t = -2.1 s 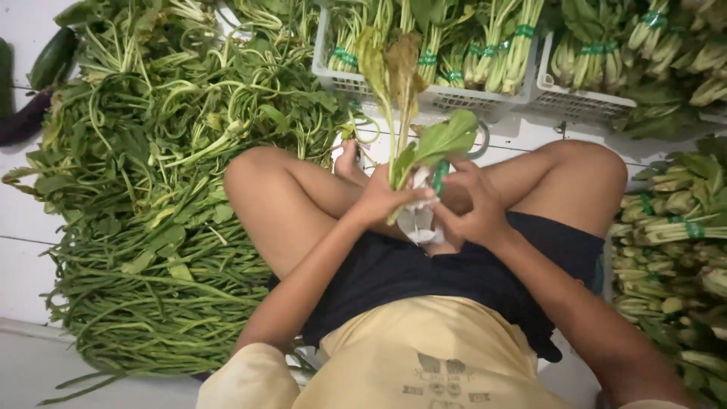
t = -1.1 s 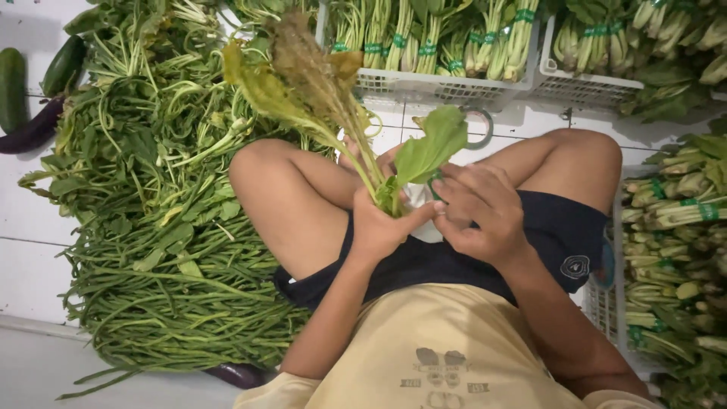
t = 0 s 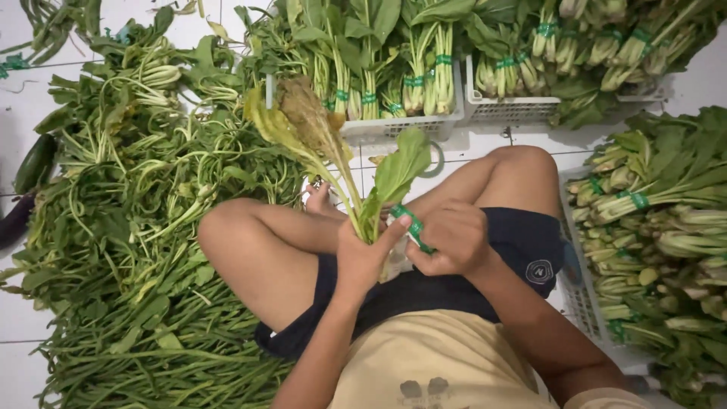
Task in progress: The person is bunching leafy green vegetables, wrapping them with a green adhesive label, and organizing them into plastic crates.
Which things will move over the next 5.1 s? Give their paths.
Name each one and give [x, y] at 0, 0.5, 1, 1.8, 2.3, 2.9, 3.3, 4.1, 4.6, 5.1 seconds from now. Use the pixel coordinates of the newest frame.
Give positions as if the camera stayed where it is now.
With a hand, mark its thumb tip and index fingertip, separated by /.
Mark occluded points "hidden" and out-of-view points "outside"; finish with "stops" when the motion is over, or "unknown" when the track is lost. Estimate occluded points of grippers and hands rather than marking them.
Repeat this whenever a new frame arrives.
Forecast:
bunch of greens with yellowed leaves: [354, 187] [360, 185] [350, 185] [341, 181] [340, 181] [356, 175] [361, 171] [393, 194] [383, 180] [382, 180]
roll of green printed tape: [409, 229] [415, 231] [397, 221] [385, 220] [381, 213] [393, 217] [413, 227] [406, 240] [402, 228] [405, 226]
left hand: [411, 219]/[387, 224] [406, 212]/[396, 206] [398, 212]/[386, 198] [394, 212]/[380, 194] [381, 184]/[376, 189] [386, 191]/[385, 204] [354, 199]/[368, 201] [380, 211]/[367, 190] [399, 223]/[392, 221] [393, 218]/[390, 221]
right hand: [407, 231]/[427, 243] [408, 221]/[413, 223] [398, 234]/[397, 222] [390, 222]/[392, 211] [397, 229]/[405, 226] [413, 228]/[415, 226] [420, 217]/[423, 189] [422, 231]/[403, 209] [409, 223]/[395, 204] [402, 214]/[399, 216]

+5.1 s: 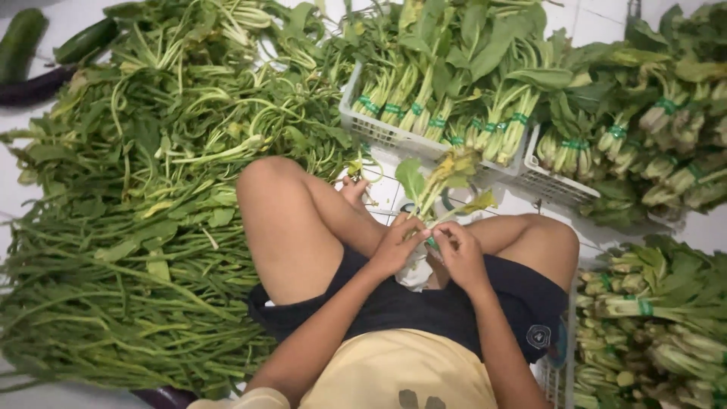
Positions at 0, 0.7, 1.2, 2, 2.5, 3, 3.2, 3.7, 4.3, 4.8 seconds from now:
bunch of greens with yellowed leaves: [432, 197] [454, 210] [446, 207] [443, 207] [438, 203] [446, 199] [444, 198] [450, 207] [459, 212] [463, 211]
roll of green printed tape: [435, 247] [449, 251] [443, 253] [455, 248] [458, 250] [445, 249] [446, 251] [432, 257] stops
left hand: [428, 234]/[423, 236] [439, 230]/[440, 212] [436, 229]/[430, 233] [415, 222]/[413, 227] [410, 219]/[409, 223] [410, 219]/[410, 223] [408, 219]/[410, 222] [409, 221]/[410, 224] [417, 221]/[418, 226] [419, 222]/[416, 220]
right hand: [437, 234]/[433, 235] [447, 234]/[446, 235] [434, 239]/[435, 237] [442, 241]/[446, 232] [444, 240]/[451, 235] [438, 246]/[439, 234] [436, 246]/[440, 232] [431, 253]/[430, 245] stops

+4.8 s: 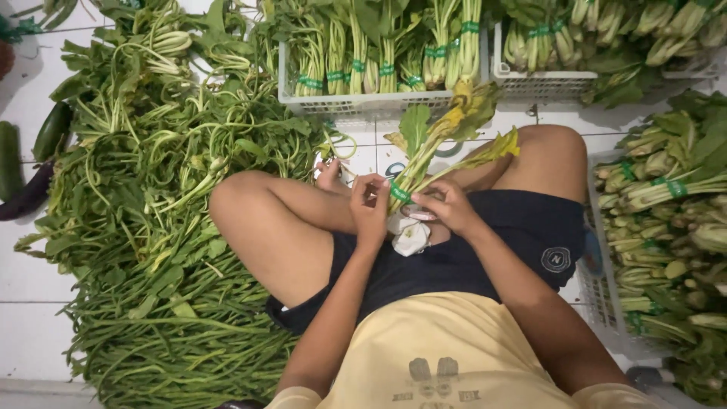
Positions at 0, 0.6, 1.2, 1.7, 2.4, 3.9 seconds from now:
bunch of greens with yellowed leaves: [427, 155] [433, 151] [429, 154] [415, 141] [430, 150] [366, 140]
roll of green printed tape: [419, 211] [422, 209] [428, 200] [426, 194] [427, 197] [412, 166]
left hand: [387, 182]/[383, 181] [393, 185]/[396, 191] [412, 205]/[403, 173] [406, 194]/[398, 175] [408, 197]/[408, 175] [393, 188]/[386, 164]
right hand: [414, 204]/[413, 198] [416, 202]/[417, 192] [406, 197]/[407, 188] [412, 195]/[410, 185] [416, 192]/[414, 183] [394, 191]/[424, 145]

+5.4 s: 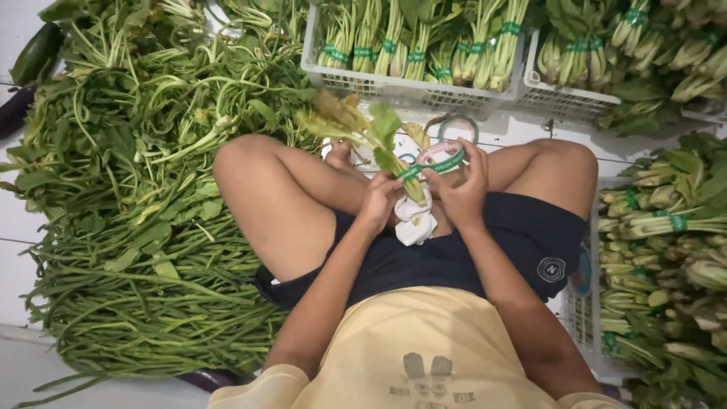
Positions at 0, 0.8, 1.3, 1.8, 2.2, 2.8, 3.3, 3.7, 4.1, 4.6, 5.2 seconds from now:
bunch of greens with yellowed leaves: [384, 150] [342, 144] [349, 148] [346, 150] [353, 150] [370, 144] [378, 148] [372, 154] [365, 147] [378, 138] [387, 148]
roll of green printed tape: [443, 158] [386, 153] [394, 158] [388, 154] [392, 155] [409, 162] [413, 167] [416, 159] [388, 157] stops
scissors with blue-black handles: hidden [402, 170] [418, 182] [436, 195] [455, 209] [418, 216] [421, 218] [432, 201] [440, 197] [427, 184] [427, 184]
white cloth: [415, 222] [415, 222] [415, 222] [415, 222] [415, 222] [415, 222] [415, 222] [415, 222] [415, 222] [421, 218] [450, 206]
left hand: [403, 179]/[401, 172] [371, 163]/[357, 148] [373, 164]/[363, 151] [368, 161]/[358, 150] [376, 162]/[365, 149] [386, 163]/[384, 157] [392, 172]/[388, 164] [392, 176]/[389, 170] [391, 171]/[382, 163] [394, 171]/[393, 163] [396, 179]/[393, 154]
right hand: [422, 171]/[459, 139] [426, 176]/[417, 167] [407, 172]/[405, 172] [411, 165]/[411, 167] [451, 208]/[451, 194] [416, 227]/[415, 224] [419, 224]/[412, 209] [425, 218]/[432, 207] [437, 196]/[438, 189] [414, 217]/[416, 204] [462, 187]/[453, 180]

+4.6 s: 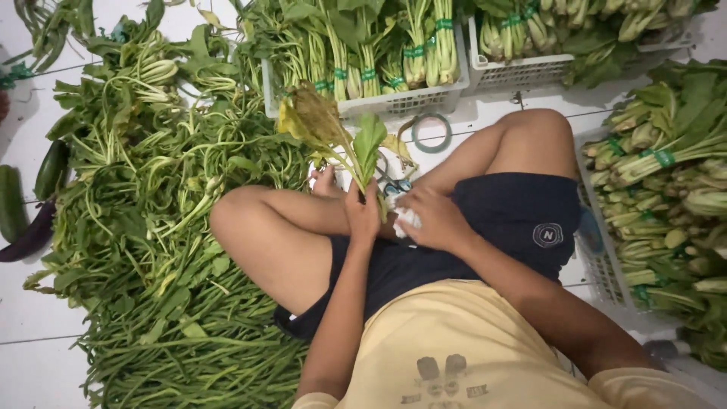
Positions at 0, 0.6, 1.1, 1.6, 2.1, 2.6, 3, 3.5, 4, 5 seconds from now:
bunch of greens with yellowed leaves: [350, 156] [359, 163] [368, 162] [374, 160] [379, 167] [378, 164] [367, 160] [373, 163] [380, 163] [387, 95]
white cloth: [404, 219] [429, 200] [420, 212] [412, 213] [408, 196] [411, 200] [405, 217] [408, 211] [418, 231] [419, 149]
left hand: [373, 182]/[371, 175] [376, 189]/[367, 167] [386, 188]/[392, 200] [389, 193]/[393, 201] [388, 189]/[398, 180] [390, 183]/[397, 178] [373, 182]/[389, 185] [373, 183]/[391, 185] [372, 181]/[395, 194] [389, 131]/[407, 135]
right hand: [400, 220]/[400, 207] [437, 180]/[428, 176] [415, 213]/[414, 187] [407, 208]/[410, 206] [391, 202]/[398, 188] [398, 207]/[401, 190] [393, 225]/[396, 219] [402, 218]/[401, 218] [397, 216]/[404, 220] [400, 140]/[401, 130]

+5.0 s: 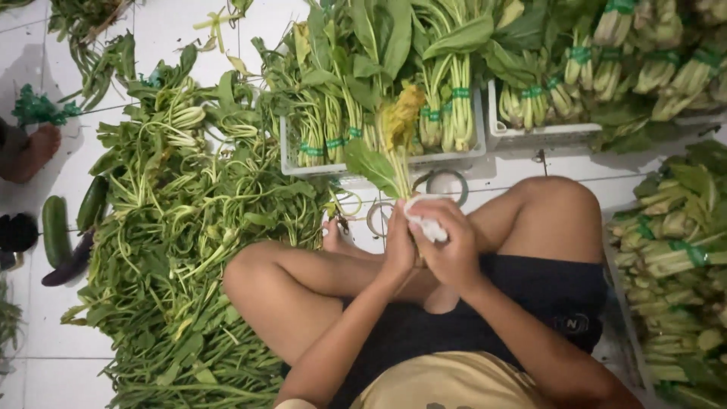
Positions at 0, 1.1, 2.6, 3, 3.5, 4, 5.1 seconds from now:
bunch of greens with yellowed leaves: [398, 168] [383, 74] [373, 78] stops
white cloth: [428, 223] [392, 204] stops
pale-stemmed leafy green sprig: hidden hidden [203, 238] [189, 241] [230, 252] [234, 252] [188, 242]
left hand: [398, 202]/[417, 203] [387, 118]/[381, 104] [213, 257]/[202, 248] [175, 268]/[172, 260] [200, 253]/[203, 249] [204, 254]/[206, 251] [203, 253]/[205, 256]
right hand: [407, 222]/[408, 214] [398, 147]/[398, 120] [233, 236]/[227, 222] [191, 236]/[193, 227] [187, 218]/[180, 202] [155, 209]/[151, 212] [205, 238]/[203, 234]

